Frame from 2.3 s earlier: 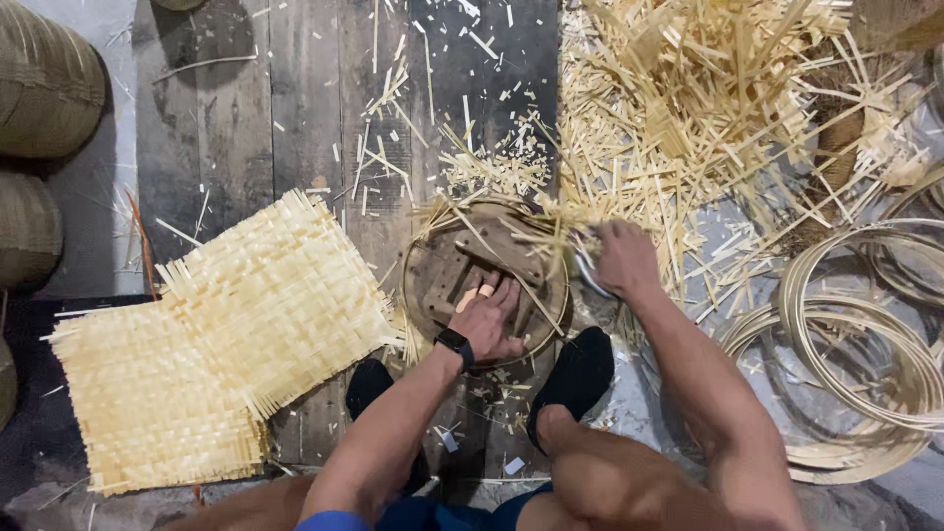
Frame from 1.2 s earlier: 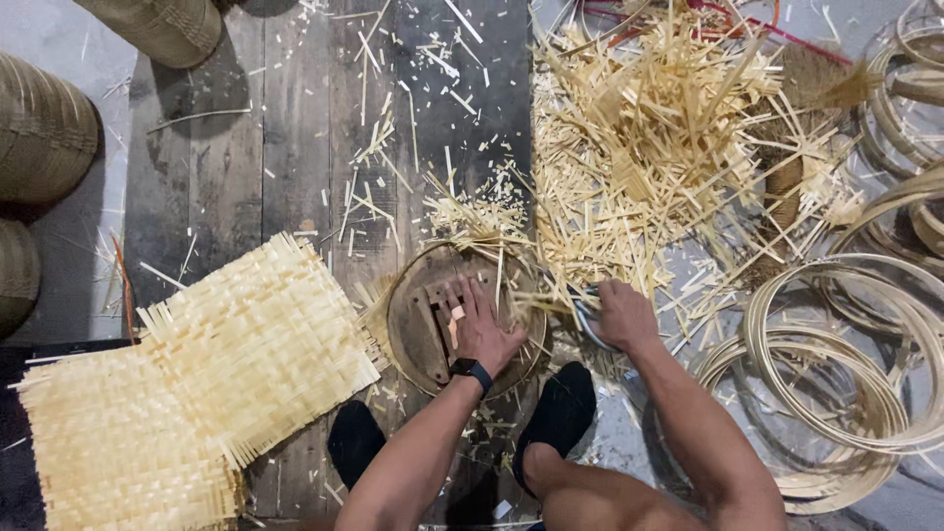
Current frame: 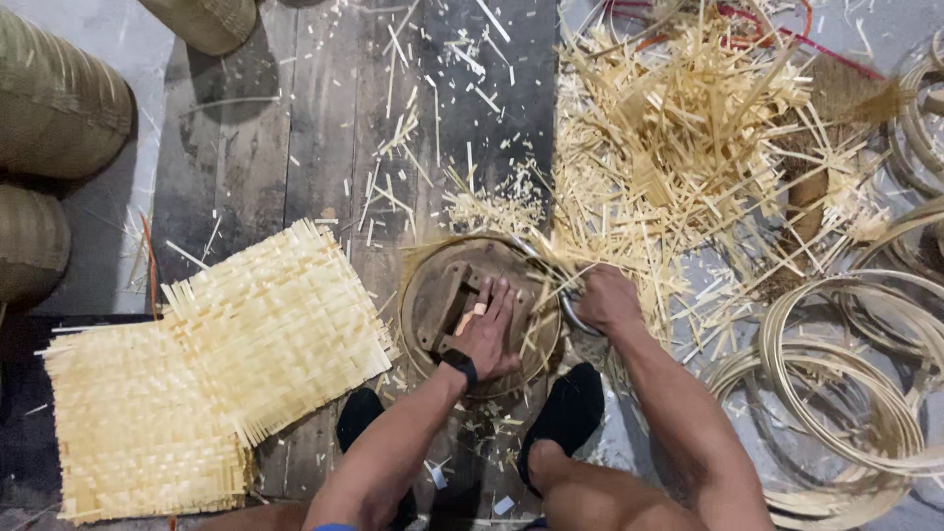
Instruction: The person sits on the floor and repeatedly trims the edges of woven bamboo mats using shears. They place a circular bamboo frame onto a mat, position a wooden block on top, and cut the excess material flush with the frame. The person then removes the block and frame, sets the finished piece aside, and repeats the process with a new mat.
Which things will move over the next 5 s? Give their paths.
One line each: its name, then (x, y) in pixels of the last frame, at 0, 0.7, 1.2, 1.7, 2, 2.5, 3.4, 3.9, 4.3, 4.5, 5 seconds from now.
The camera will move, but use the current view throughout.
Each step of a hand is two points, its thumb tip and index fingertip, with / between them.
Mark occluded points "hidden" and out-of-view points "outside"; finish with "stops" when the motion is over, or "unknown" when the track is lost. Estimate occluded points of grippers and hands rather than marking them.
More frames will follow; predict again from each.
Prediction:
metal shears: (568, 299) (583, 303) (581, 303) (579, 304) (591, 302) (591, 298) (587, 313) (587, 284) (655, 272) stops
round wooden block: (479, 313) (482, 317) (484, 317) (480, 314) (486, 310) (482, 317) (486, 326) (483, 329) (500, 340) stops
round woven bamboo tray with rim: (479, 314) (481, 318) (481, 319) (477, 317) (483, 312) (481, 318) (489, 323) (486, 325) (503, 332) (509, 337) (514, 331)
left hand: (514, 359)/(510, 289) (531, 339)/(484, 292) (546, 330)/(487, 294) (533, 355)/(495, 297) (525, 370)/(499, 302) (504, 380)/(503, 313) (484, 396)/(506, 328) (483, 397)/(506, 330) (503, 265)/(502, 255) (516, 261)/(513, 257) (515, 255)/(506, 262)
right hand: (584, 293)/(591, 293) (578, 309)/(609, 294) (575, 304)/(604, 290) (579, 299)/(605, 293) (586, 305)/(614, 294) (593, 303)/(611, 290) (584, 315)/(608, 314) (593, 275)/(600, 273) (633, 307)/(669, 295) (568, 314)/(572, 314) (570, 311)/(576, 316)

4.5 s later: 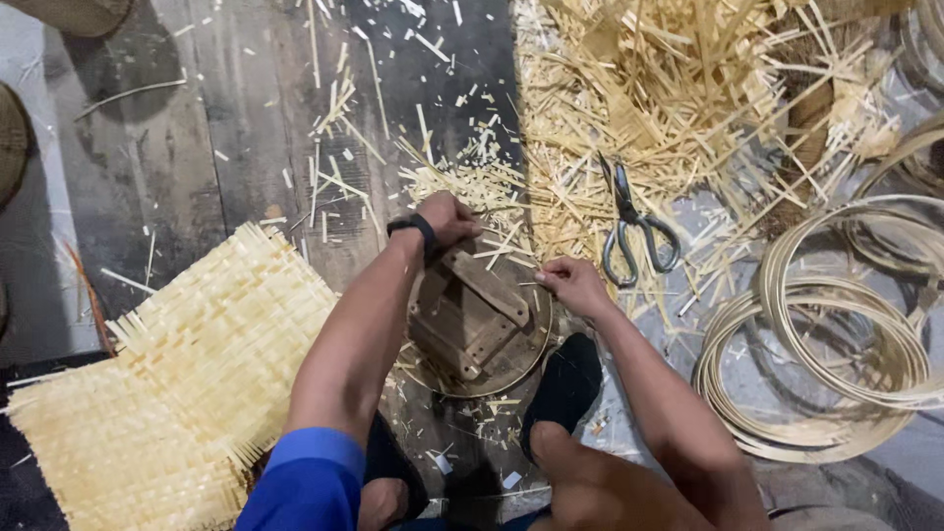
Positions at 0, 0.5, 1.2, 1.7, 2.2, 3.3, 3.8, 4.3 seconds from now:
round wooden block: (472, 314) (472, 314) (466, 288) (459, 282) (445, 274) (571, 323) (487, 259) (469, 267)
round woven bamboo tray with rim: (474, 314) (477, 310) (467, 290) (458, 283) (448, 272) (396, 112) outside outside
square woven bamboo mat: (229, 336) (229, 336) (229, 336) (229, 336) (229, 336) (229, 336) (253, 328) (185, 289)
left hand: (476, 228)/(473, 223) (474, 223)/(465, 230) (385, 276)/(378, 283) (411, 339)/(409, 351) (404, 322)/(392, 326) (389, 205)/(401, 202) (319, 371)/(306, 316) (250, 299)/(242, 282)
right hand: (537, 277)/(542, 275) (540, 273)/(548, 276) (542, 284)/(546, 277) (536, 297)/(540, 301) (441, 320)/(455, 277) (632, 319)/(601, 307) (564, 266)/(536, 250) (516, 334)/(518, 329)

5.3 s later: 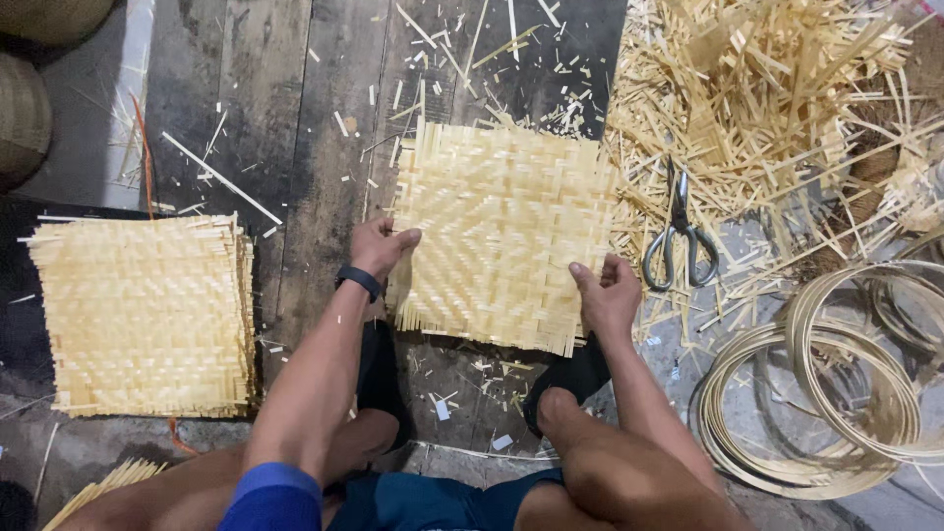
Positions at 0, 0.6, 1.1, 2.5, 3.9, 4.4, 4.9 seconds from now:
square woven bamboo mat: (504, 236) (541, 225) (504, 217) (497, 233) (522, 230) stops
thin bamboo hoop: hidden hidden hidden hidden (563, 257) (540, 256) (538, 228)
bundle of bamboo hoops: (882, 363) (882, 363) (882, 363) (914, 405) (890, 399) stops
left hand: (416, 233)/(408, 230) (491, 303)/(496, 301) (427, 228)/(416, 220) (426, 235)/(390, 205) (440, 183)/(461, 192) (409, 176)/(429, 187) (410, 181)/(426, 188)
right hand: (575, 269)/(602, 259) (502, 285)/(510, 244) (499, 284)/(507, 240) (830, 415)/(831, 415) (708, 235)/(707, 194) (662, 223)/(651, 193) (701, 212)/(675, 248)

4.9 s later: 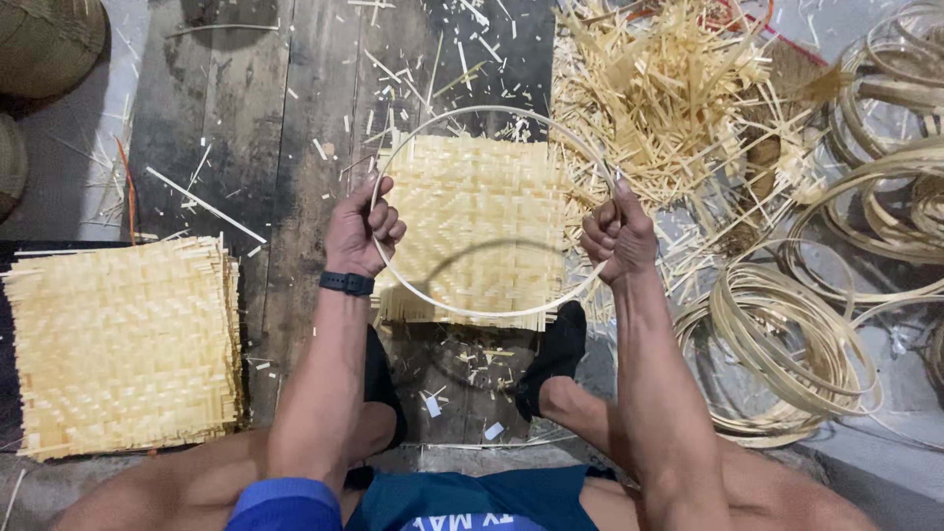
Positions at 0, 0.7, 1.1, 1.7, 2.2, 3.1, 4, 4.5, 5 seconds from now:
thin bamboo hoop: (494, 211) (472, 215) (472, 216) (475, 216) (478, 229) (492, 240) (476, 236) (475, 243) (467, 241)
left hand: (370, 178)/(386, 184) (391, 215)/(382, 197) (387, 220)/(379, 209) (392, 221)/(384, 214) (401, 227)/(393, 219) (474, 155)/(470, 152) (474, 147)/(458, 159) (472, 149)/(456, 154) (396, 204)/(389, 218)
right hand: (627, 183)/(611, 217) (550, 221)/(558, 205) (550, 222)/(555, 215) (555, 217)/(560, 212) (557, 227)/(562, 223) (445, 321)/(448, 267) (538, 161)/(536, 189) (546, 155)/(538, 165) (403, 160)/(444, 170)

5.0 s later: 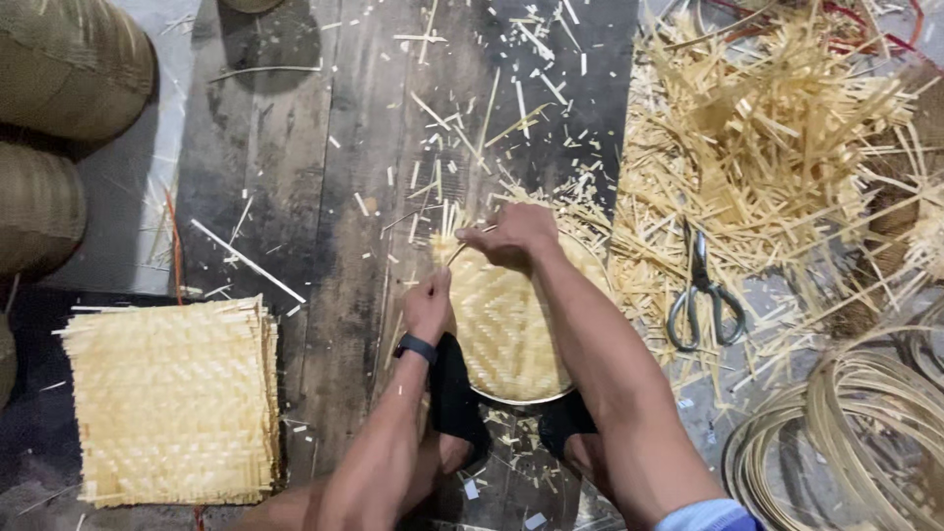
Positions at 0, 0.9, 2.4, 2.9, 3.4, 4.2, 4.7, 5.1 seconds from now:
metal shears: (699, 283) (699, 283) (699, 283) (699, 283) (699, 283) (694, 364) (644, 318) (655, 320)
round wooden block: hidden hidden (556, 296) (542, 315) (548, 326) (530, 314) stops
square woven bamboo mat: (516, 313) (516, 313) (556, 307) (543, 324) (552, 334) (539, 321) stops
thin bamboo hoop: (521, 314) (533, 312) (556, 301) (542, 318) (547, 327) (529, 316) stops
left hand: (449, 268)/(443, 278) (453, 256)/(441, 278) (443, 264)/(454, 269) (533, 330)/(493, 291) (526, 330)/(508, 290) (580, 337)/(559, 290) (578, 341)/(560, 290) (564, 361)/(571, 300)
right hand: (455, 237)/(500, 240) (481, 392)/(474, 357) (668, 292)/(637, 286) (555, 304)/(555, 261) (596, 316)/(603, 290) (674, 372)/(692, 367) (641, 331)/(665, 332) (652, 332)/(672, 316)

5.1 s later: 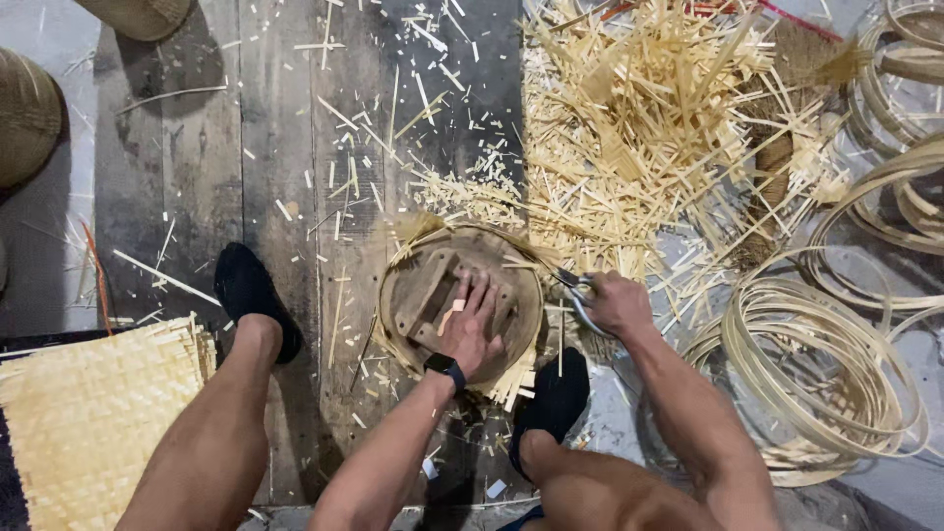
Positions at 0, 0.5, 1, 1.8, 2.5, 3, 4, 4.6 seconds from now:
metal shears: (574, 288) (573, 291) (577, 287) (555, 265) (556, 274) (559, 273) (556, 270) (546, 286)
left hand: (495, 339)/(492, 280) (479, 359)/(499, 305) (500, 339)/(463, 289) (492, 361)/(478, 296) (460, 356)/(479, 305) (509, 308)/(461, 261) (500, 352)/(494, 287) (528, 306)/(470, 283)
right hand: (572, 299)/(589, 282) (573, 299)/(594, 283) (572, 297)/(594, 278) (559, 268)/(569, 260) (557, 271)/(570, 248) (568, 285)/(575, 248) (552, 269)/(566, 252) (543, 281)/(560, 256)

